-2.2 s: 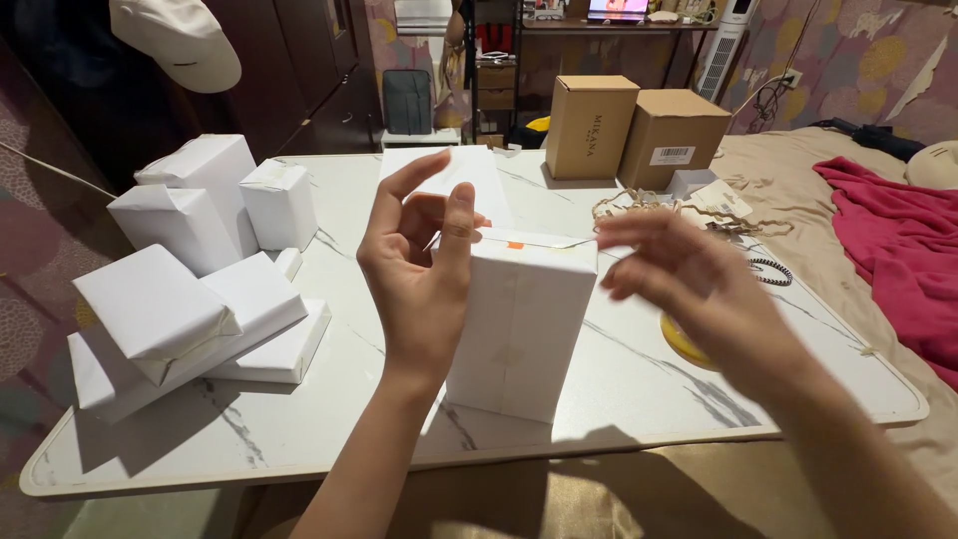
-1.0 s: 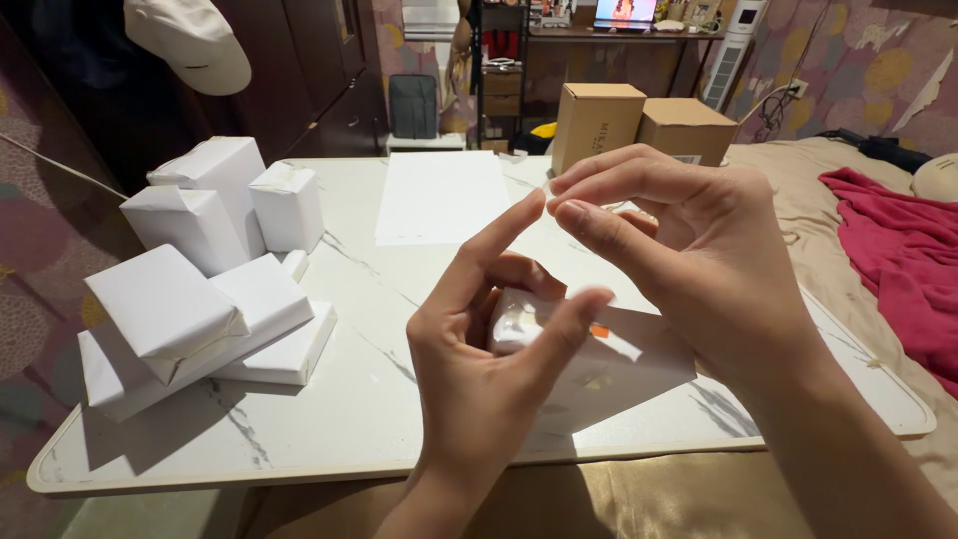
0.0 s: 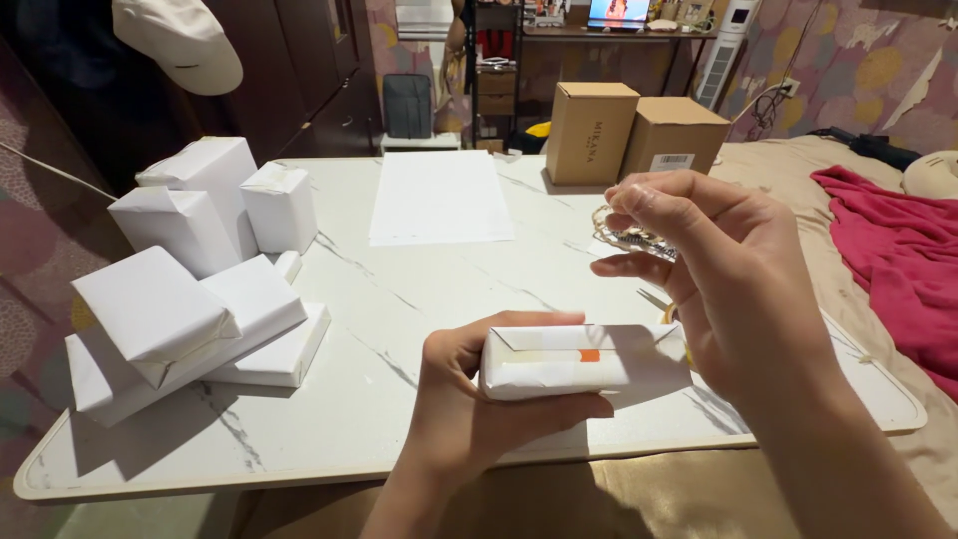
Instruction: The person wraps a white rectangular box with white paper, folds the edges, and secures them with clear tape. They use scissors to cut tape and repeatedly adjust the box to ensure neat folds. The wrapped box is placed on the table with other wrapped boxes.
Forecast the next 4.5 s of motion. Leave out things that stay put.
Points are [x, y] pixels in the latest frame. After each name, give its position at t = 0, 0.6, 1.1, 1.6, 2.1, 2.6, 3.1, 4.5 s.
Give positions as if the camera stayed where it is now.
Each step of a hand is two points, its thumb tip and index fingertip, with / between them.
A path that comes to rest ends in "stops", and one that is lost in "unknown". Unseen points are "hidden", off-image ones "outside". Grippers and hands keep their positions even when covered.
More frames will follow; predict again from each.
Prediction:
long flat box wrapped in white paper: [581, 367] [572, 314] [570, 338] [575, 350] [579, 352] [608, 340] [553, 321] [554, 296]
small piece of clear tape: [600, 247] [681, 296] [599, 350] [590, 354] [599, 352] hidden hidden hidden
left hand: [602, 407]/[579, 313] [608, 350]/[576, 259] [617, 359]/[585, 270] [607, 360]/[585, 281] [607, 366]/[582, 276] [648, 356]/[631, 254] [636, 365]/[636, 283] [309, 251]/[426, 260]
right hand: [653, 195]/[633, 208] [696, 284]/[690, 294] [623, 338]/[632, 335] [623, 349]/[645, 332] [625, 342]/[678, 308] [676, 296]/[736, 251] [734, 240]/[673, 246] [686, 243]/[649, 258]

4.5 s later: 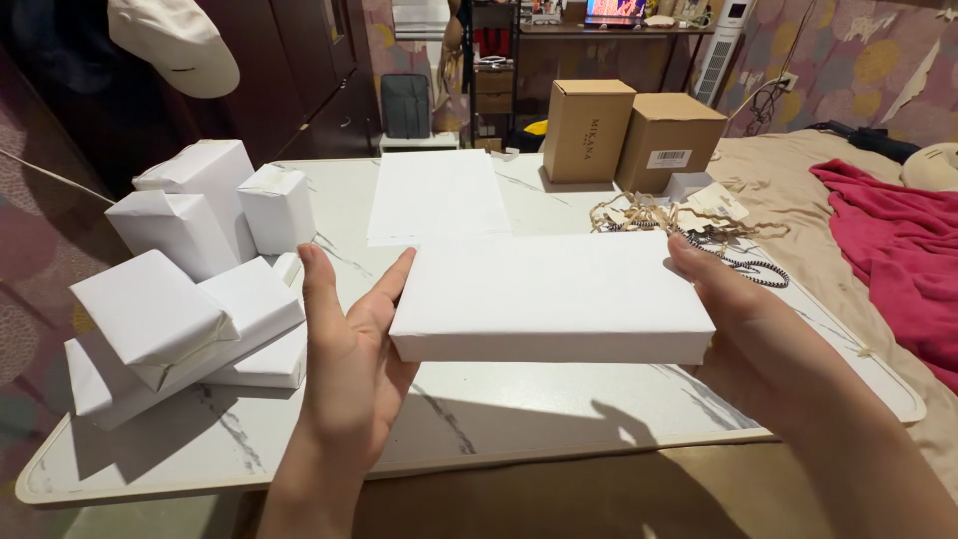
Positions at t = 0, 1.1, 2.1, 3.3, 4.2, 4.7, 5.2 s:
long flat box wrapped in white paper: [549, 296] [556, 288] [560, 283] [569, 246] [549, 269] [547, 253] [551, 264]
left hand: [302, 255]/[422, 262] [369, 284]/[411, 248] [407, 322]/[399, 242] [409, 287]/[427, 223] [400, 283]/[410, 241] [387, 282]/[387, 219] [400, 293]/[379, 203]
right hand: [681, 243]/[644, 258] [728, 271]/[679, 278] [728, 302]/[702, 266] [707, 280]/[713, 213] [720, 273]/[694, 256] [728, 287]/[708, 231] [728, 294]/[707, 227]

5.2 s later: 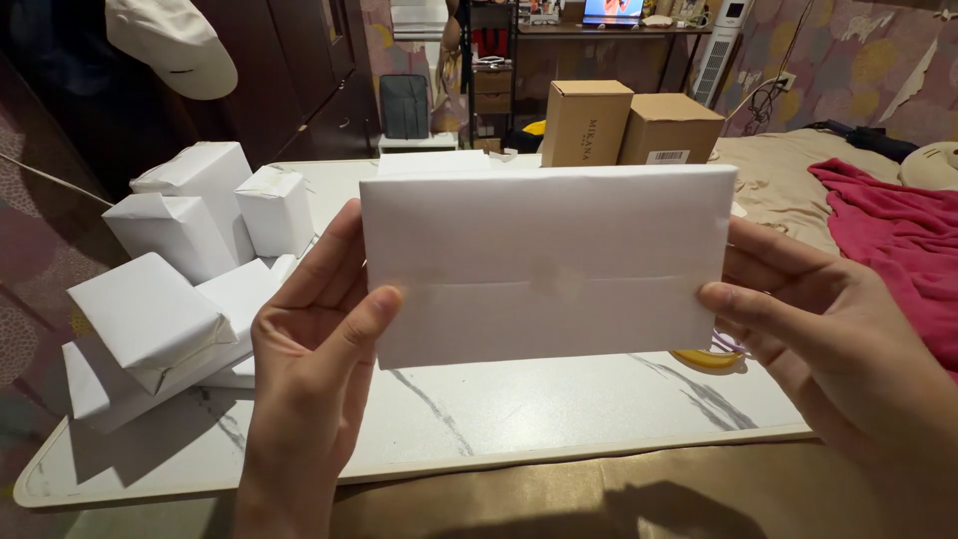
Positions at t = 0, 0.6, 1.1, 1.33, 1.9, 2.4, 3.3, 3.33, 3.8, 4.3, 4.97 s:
long flat box wrapped in white paper: [545, 266] [550, 277] [551, 272] [555, 278] [543, 304] [546, 298] [530, 304] [530, 301] [563, 274] [578, 285] [593, 292]
left hand: [393, 296]/[372, 206] [393, 332]/[361, 238] [414, 336]/[399, 255] [442, 345]/[444, 294] [475, 358]/[473, 314] [470, 361]/[468, 323] [453, 329]/[426, 249] [459, 327]/[431, 244] [540, 284]/[446, 127] [566, 340]/[530, 257] [569, 348]/[541, 265]
right hand: [722, 295]/[701, 228] [704, 315]/[694, 247] [712, 306]/[704, 229] [707, 301]/[711, 217] [643, 325]/[668, 194] [654, 313]/[680, 193] [618, 360]/[621, 281] [615, 360]/[620, 284] [609, 364]/[606, 312] [611, 353]/[607, 311] [612, 359]/[614, 310]

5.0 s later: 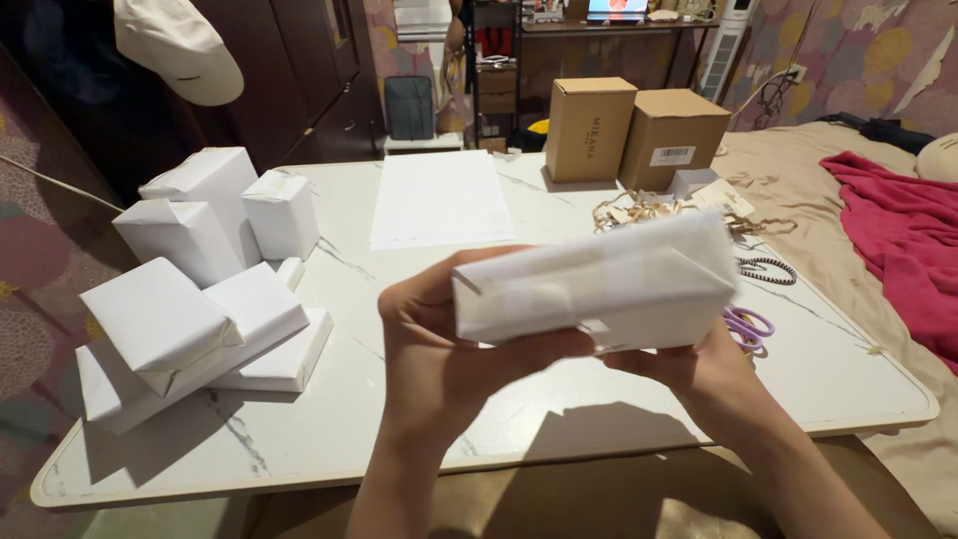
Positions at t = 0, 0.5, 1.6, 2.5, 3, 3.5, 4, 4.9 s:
long flat box wrapped in white paper: [599, 287] [513, 268] [518, 275] [515, 298] [536, 300] [535, 303] [499, 292] [456, 286]
left hand: [574, 344]/[546, 261] [411, 277]/[419, 266] [369, 267]/[407, 239] [353, 275]/[387, 224] [381, 289]/[403, 236] [382, 282]/[407, 234] [398, 290]/[382, 241] [373, 285]/[384, 300]
right hand: [620, 355]/[621, 305] [637, 297]/[611, 267] [651, 304]/[636, 237] [660, 320]/[671, 264] [669, 312]/[688, 260] [666, 317]/[683, 266] [638, 318]/[627, 277] [620, 271]/[581, 268]

